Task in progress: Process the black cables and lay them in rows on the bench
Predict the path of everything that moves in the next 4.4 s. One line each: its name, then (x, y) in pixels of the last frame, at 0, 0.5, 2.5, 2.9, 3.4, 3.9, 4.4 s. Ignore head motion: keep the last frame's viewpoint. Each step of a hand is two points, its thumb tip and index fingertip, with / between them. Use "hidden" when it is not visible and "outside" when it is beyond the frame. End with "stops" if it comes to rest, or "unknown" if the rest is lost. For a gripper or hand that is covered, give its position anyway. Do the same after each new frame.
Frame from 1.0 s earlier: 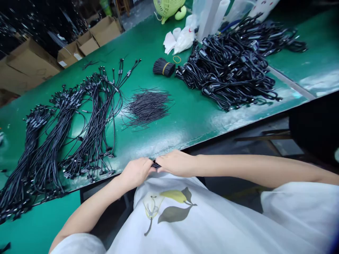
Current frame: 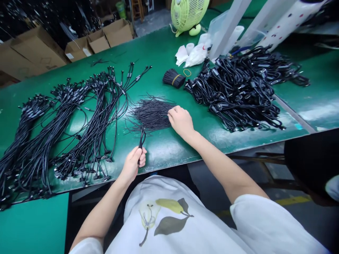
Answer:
black cable: (141, 143) (153, 141) (148, 150) (153, 144) (159, 144) (163, 140) (166, 141)
left hand: (144, 148)/(146, 151) (148, 149)/(152, 143) (155, 148)/(155, 144) (157, 152)/(159, 142) (161, 152)/(160, 146) (166, 149)/(166, 155) (168, 149)/(172, 144)
right hand: (167, 117)/(166, 117) (151, 154)/(149, 152) (157, 147)/(158, 146) (156, 149)/(158, 156) (156, 149)/(154, 144) (165, 139)/(163, 138) (174, 132)/(170, 130)

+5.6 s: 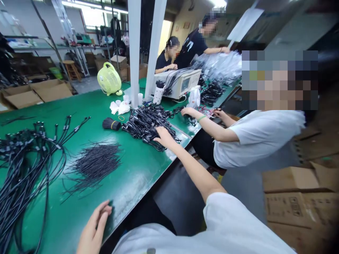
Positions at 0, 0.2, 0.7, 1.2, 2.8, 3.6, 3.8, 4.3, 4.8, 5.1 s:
black cable: (154, 133) (152, 138) (148, 151) stops
black cable: hidden hidden hidden hidden (42, 176) (58, 203) (66, 191) (87, 208) (95, 219) (102, 219)

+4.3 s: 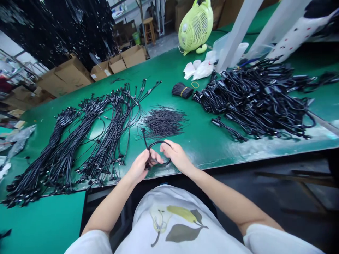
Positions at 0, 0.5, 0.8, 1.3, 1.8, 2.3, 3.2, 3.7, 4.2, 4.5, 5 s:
black cable: (157, 150) (162, 160) (168, 163) (167, 170) (166, 165) (158, 175) (151, 152) (161, 147) (162, 151) (157, 167) (167, 158)
left hand: (150, 150)/(154, 160) (165, 165)/(163, 174) (164, 165)/(172, 175) (168, 173)/(165, 177) (165, 166)/(163, 168) (164, 168)/(165, 177) (151, 154)/(152, 160) (162, 149)/(166, 148) (156, 158)/(161, 158) (160, 161)/(159, 166) (164, 160)/(166, 157)
right hand: (160, 142)/(161, 149) (163, 147)/(159, 154) (177, 131)/(163, 142) (169, 173)/(172, 171) (167, 167)/(171, 167) (166, 172)/(167, 170) (174, 122)/(173, 124) (168, 155)/(165, 157) (160, 162)/(157, 158) (161, 161)/(161, 161) (162, 160)/(165, 161)

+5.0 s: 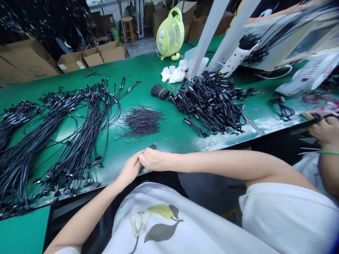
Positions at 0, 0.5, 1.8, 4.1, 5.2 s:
black cable: (147, 155) (142, 149) (146, 147) hidden hidden
left hand: (144, 158)/(146, 154) (141, 153)/(146, 152) (143, 154)/(148, 148) (82, 142)/(82, 138) (26, 167)/(36, 168)
right hand: (143, 158)/(145, 158) (145, 143)/(145, 151) (144, 155)/(152, 166) unknown

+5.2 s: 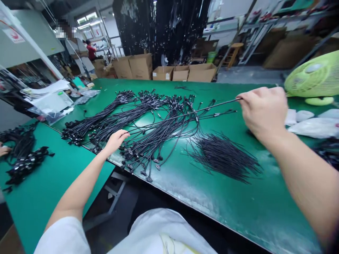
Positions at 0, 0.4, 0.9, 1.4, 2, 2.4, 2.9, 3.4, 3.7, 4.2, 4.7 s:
black cable: (183, 115) (200, 123) (213, 171) (259, 146) (242, 201) (210, 162) (227, 189) (221, 185) (230, 197) (249, 217) (228, 227)
left hand: (129, 133)/(130, 136) (149, 142)/(150, 145) (194, 156)/(196, 160) (170, 147)/(167, 150) (229, 200)/(227, 209) (195, 158)/(202, 154) (229, 193)/(225, 198) (219, 181)/(218, 194) (229, 196)/(222, 197) (239, 212)/(231, 228) (240, 231)/(230, 242)
right hand: (243, 98)/(240, 96) (274, 152)/(258, 143) (251, 186)/(252, 190) outside (276, 201)/(278, 199) (302, 220)/(286, 208) (236, 220)/(233, 221) (243, 181)/(233, 188) (248, 186)/(229, 179) (313, 202)/(256, 185) (222, 234)/(218, 215)

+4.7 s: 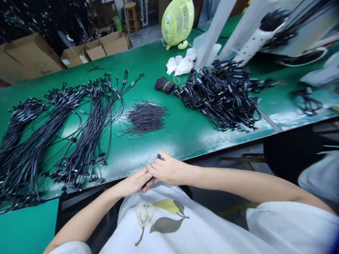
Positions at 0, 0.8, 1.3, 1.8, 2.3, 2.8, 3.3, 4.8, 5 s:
black cable: (152, 173) (152, 167) (143, 156) (146, 153) (153, 156) (152, 160) (148, 152) (142, 152) (153, 166)
left hand: (153, 172)/(155, 182) (152, 168)/(149, 174) (142, 160)/(143, 168) (147, 153)/(149, 154) (147, 162)/(146, 165) (153, 161)/(153, 158) (148, 157)/(152, 156) (145, 159)/(147, 158) (151, 163)/(156, 172)
right hand: (151, 180)/(148, 169) (154, 169)/(156, 166) (163, 121)/(160, 121) (166, 132)/(164, 132) (147, 167)/(147, 164) (148, 165)/(153, 164) (150, 148)/(151, 153) (153, 154)/(152, 151) (145, 151)/(147, 156)

